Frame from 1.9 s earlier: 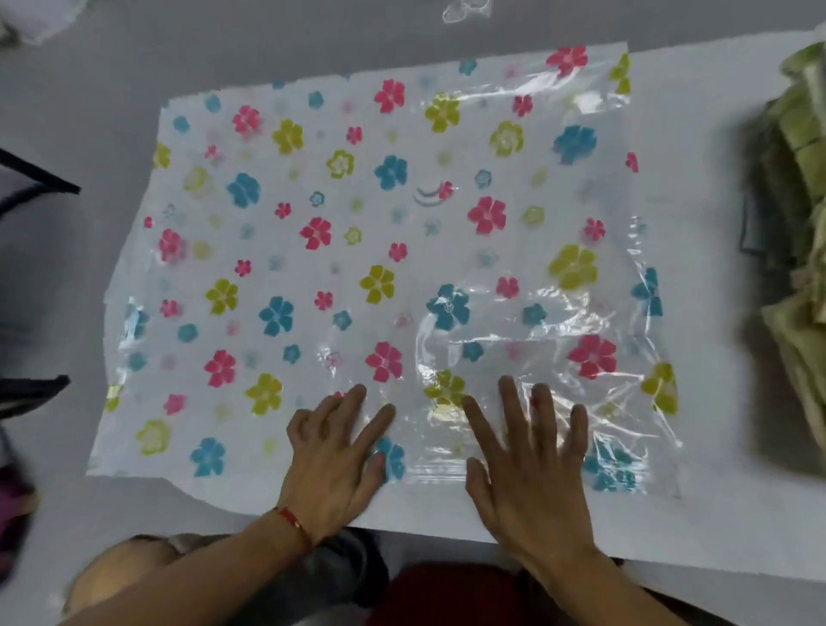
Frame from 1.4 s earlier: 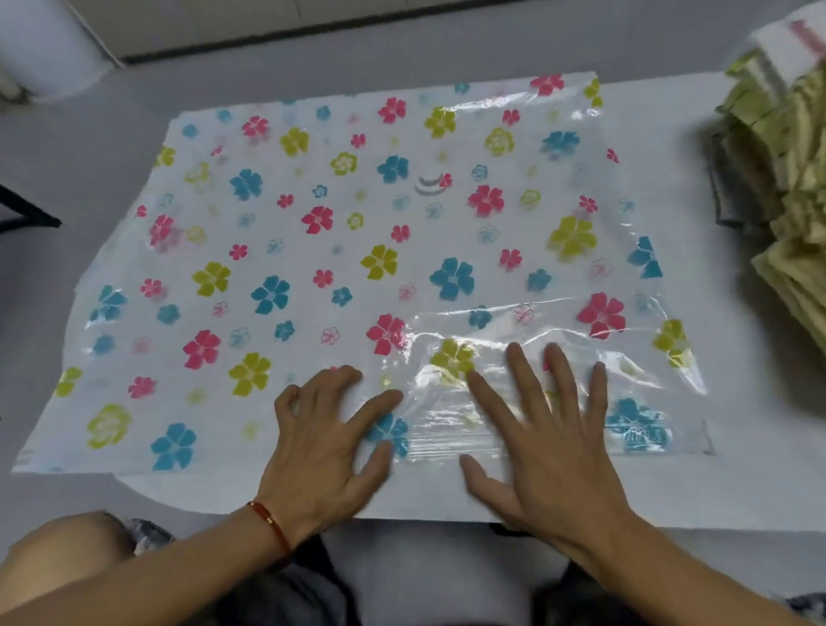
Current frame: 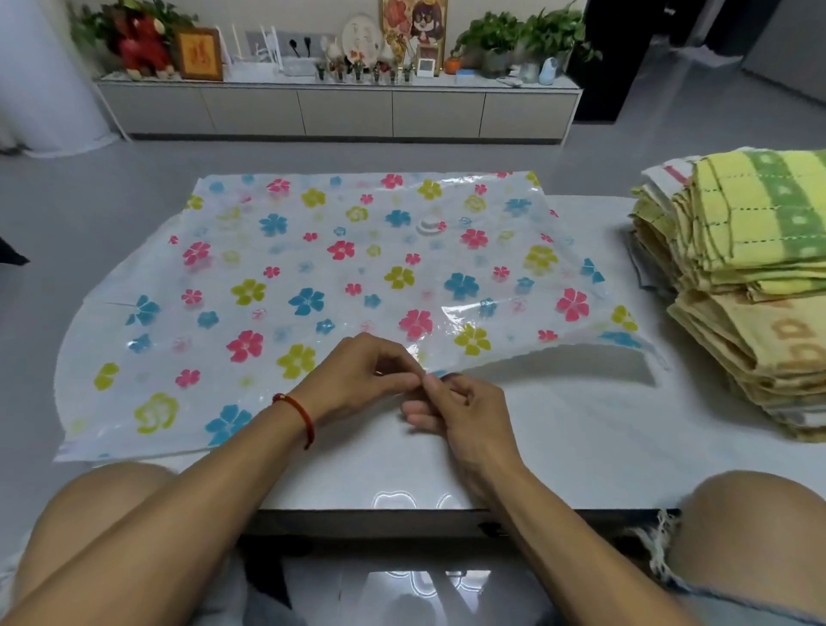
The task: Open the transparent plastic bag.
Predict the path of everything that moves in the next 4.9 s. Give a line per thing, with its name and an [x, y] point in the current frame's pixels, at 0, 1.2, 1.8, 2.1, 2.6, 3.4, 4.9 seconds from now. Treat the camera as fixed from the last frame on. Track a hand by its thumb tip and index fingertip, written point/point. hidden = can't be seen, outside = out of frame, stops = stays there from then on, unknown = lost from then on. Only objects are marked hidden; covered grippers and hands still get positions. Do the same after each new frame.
clear floral plastic bag: [361, 294] [359, 294] [363, 288] [356, 291] [353, 293] [356, 292] [387, 303]
left hand: [418, 379]/[426, 375] [422, 375]/[419, 378] [395, 358]/[419, 344] [412, 401]/[433, 371] [393, 357]/[399, 307] [356, 375]/[408, 332] [352, 374]/[388, 359]
right hand: [426, 370]/[413, 383] [428, 381]/[431, 415] [431, 401]/[417, 434] [420, 402]/[439, 428] [451, 421]/[451, 367] [532, 389]/[508, 348] [449, 429]/[427, 419]

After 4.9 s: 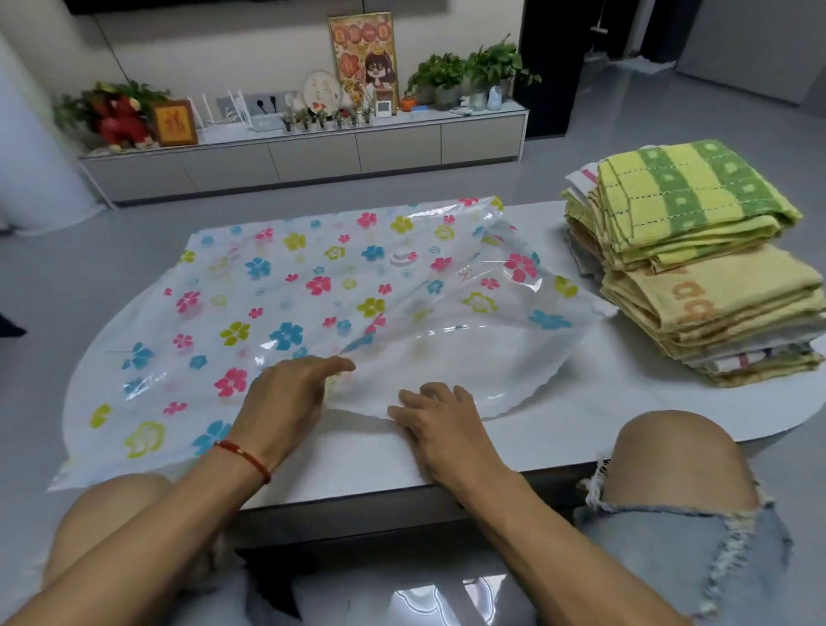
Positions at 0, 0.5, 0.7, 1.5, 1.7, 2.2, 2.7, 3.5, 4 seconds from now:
clear floral plastic bag: [355, 320] [353, 314] [359, 319] [375, 322] [379, 318] [373, 321] [369, 316] [301, 326] [302, 324]
left hand: [322, 381]/[351, 364] [325, 382]/[343, 355] [293, 379]/[323, 373] [202, 346]/[238, 338] [232, 342]/[244, 307] [148, 311]/[192, 295] [143, 347]/[206, 284] [281, 414]/[317, 370] [335, 371]/[391, 318]
right hand: [414, 420]/[396, 415] [348, 404]/[331, 403] [345, 417]/[333, 422] [312, 442]/[304, 450] [314, 452]/[308, 445] [262, 464]/[251, 465] [270, 472]/[269, 475] [410, 349]/[424, 315] [480, 333]/[467, 316]

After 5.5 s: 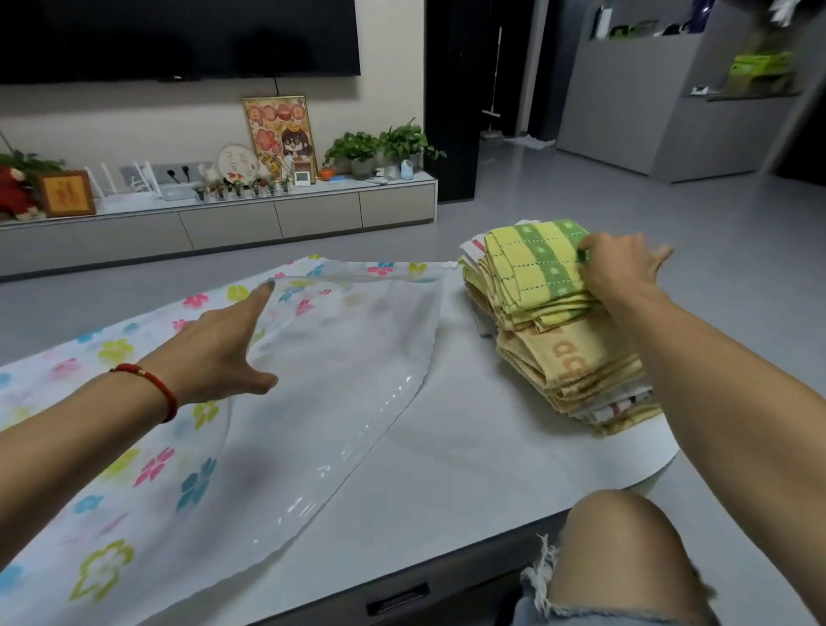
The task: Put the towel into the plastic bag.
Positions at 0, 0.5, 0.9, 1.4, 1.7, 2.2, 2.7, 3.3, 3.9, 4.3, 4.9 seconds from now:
clear floral plastic bag: [232, 407] [222, 414] [199, 415] [191, 408] [210, 394] [185, 415] [227, 415] [142, 446] [138, 438] [140, 442] [165, 445]
yellow towel with green bands: [542, 268] [540, 268] [473, 309] [337, 325] [327, 314] [322, 330] stops
tan adidas towel: [574, 346] [574, 346] [574, 346] [574, 346] [574, 346] [574, 346] [540, 274] [462, 392] [223, 348] [231, 363] [238, 373]
left hand: [279, 382]/[273, 278] [284, 383]/[277, 282] [273, 375]/[266, 273] [261, 369]/[263, 262] [269, 366]/[270, 265] [284, 373]/[288, 285] [275, 390]/[280, 313] [177, 416]/[245, 361] [176, 428]/[178, 278] [177, 430]/[179, 285] [232, 437]/[229, 300]
right hand: [593, 265]/[582, 260] [568, 264]/[554, 252] [482, 285]/[467, 268] [362, 335]/[358, 318] [340, 321]/[343, 302] [410, 355]/[401, 359] [563, 266]/[558, 253] [476, 367]/[439, 343] [216, 359]/[224, 339] [222, 383]/[227, 363] [512, 329]/[504, 326]

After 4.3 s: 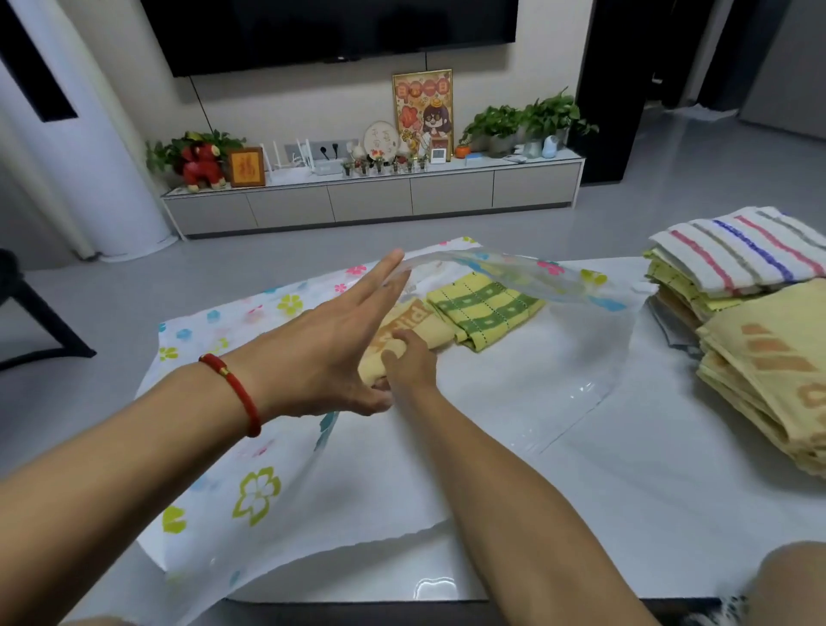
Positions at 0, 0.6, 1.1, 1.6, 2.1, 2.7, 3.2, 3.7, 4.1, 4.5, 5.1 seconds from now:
clear floral plastic bag: [368, 407] [382, 413] [404, 417] [350, 424] [382, 410] [393, 389] [401, 397] [404, 414] [387, 424] [396, 416] [375, 415]
tan adidas towel: [403, 336] [426, 377] stops
tan adidas towel: [777, 355] [777, 355] outside [555, 486] [418, 456] [315, 329] [284, 390] [255, 424] stops
tan adidas towel: hidden hidden hidden outside outside outside outside outside outside outside [791, 524]
left hand: [395, 401]/[411, 256] [438, 417]/[448, 276] [451, 417]/[465, 295] [421, 418]/[425, 356] [288, 440]/[390, 388] [276, 458]/[308, 278] [253, 499]/[275, 321] [333, 457]/[351, 320] [473, 401]/[499, 324] [462, 368]/[482, 276] [457, 335]/[465, 220]
right hand: [390, 353]/[393, 333] [761, 348]/[741, 342] outside [568, 422]/[530, 390] [451, 440]/[420, 392] [260, 327]/[275, 307] [249, 437]/[255, 402] [377, 465]/[359, 452] [823, 342]/[800, 334] outside [656, 375]/[601, 361]

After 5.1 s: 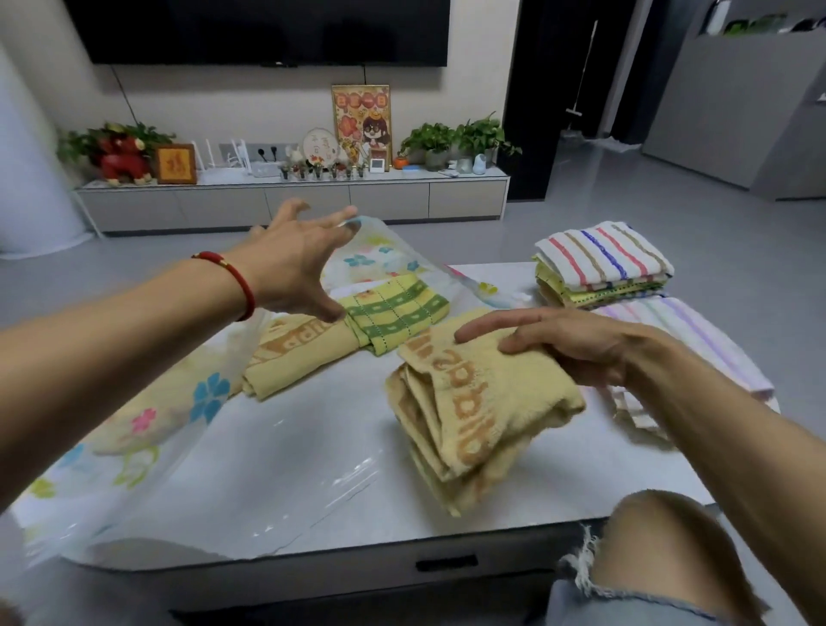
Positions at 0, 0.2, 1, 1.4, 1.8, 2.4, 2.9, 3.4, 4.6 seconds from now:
clear floral plastic bag: [271, 387] [278, 372] [293, 364] [293, 369] [291, 386] [305, 388] [279, 404] [250, 391] [269, 397]
tan adidas towel: [480, 400] [380, 362] [393, 298] [403, 306] [408, 313] stops
white towel with pastel stripes: [697, 348] [697, 348] [697, 348] [697, 348] [697, 348] [660, 356] [656, 389] [326, 358] [317, 337]
left hand: [347, 317]/[357, 220] [352, 302]/[356, 201] [357, 300]/[360, 204] [370, 300]/[369, 209] [389, 317]/[396, 246] [389, 336]/[371, 315] [332, 386]/[329, 313] [283, 319]/[316, 221] [337, 340]/[355, 268]
right hand: [502, 347]/[464, 337] [405, 343]/[370, 323] [411, 315]/[406, 285] [419, 319]/[429, 284] [528, 340]/[518, 346] [671, 357]/[674, 320] [661, 358]/[642, 339] [347, 345]/[332, 312] [402, 391]/[391, 387]

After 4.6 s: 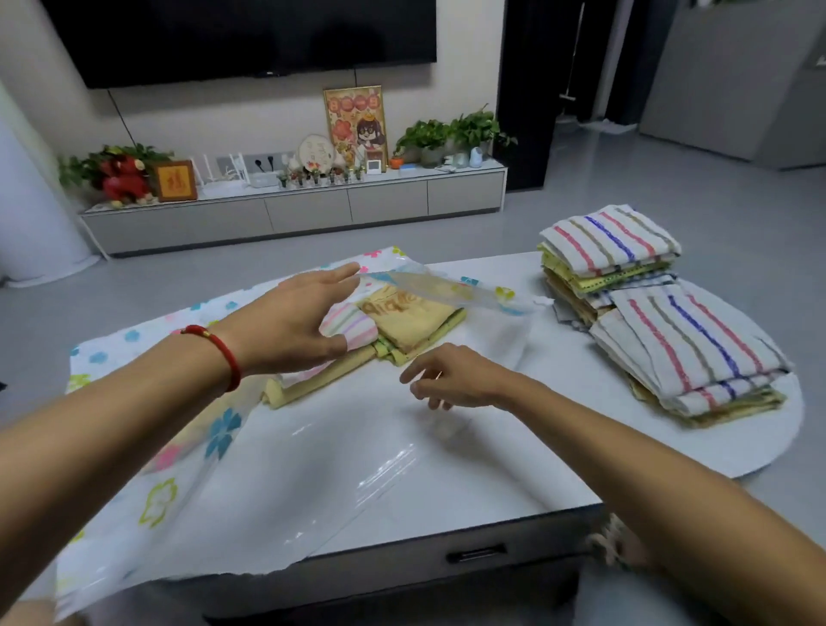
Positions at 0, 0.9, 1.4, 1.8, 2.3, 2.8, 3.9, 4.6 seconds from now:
clear floral plastic bag: [290, 400] [334, 397] [292, 404] [317, 379] [301, 378] [307, 379] [329, 382] [331, 380]
white towel with red, brown and blue stripes: [690, 342] [708, 346] [588, 436] [213, 428] [188, 382] [198, 382] hidden hidden
green and white striped towel: hidden hidden [628, 338] [628, 338] [628, 338] [628, 338] [628, 338] [689, 351]
left hand: [352, 340]/[364, 269] [381, 361]/[387, 316] [285, 461]/[264, 429] [198, 457]/[212, 325] [193, 454]/[202, 315] [225, 410]/[217, 315] [419, 319]/[432, 251] [422, 330]/[440, 273]
right hand: [418, 387]/[407, 383] [702, 354]/[686, 325] [589, 384]/[551, 344] [309, 381]/[288, 349] [211, 389]/[222, 365] [305, 377]/[299, 370] [420, 357]/[418, 327] [661, 319]/[657, 317]

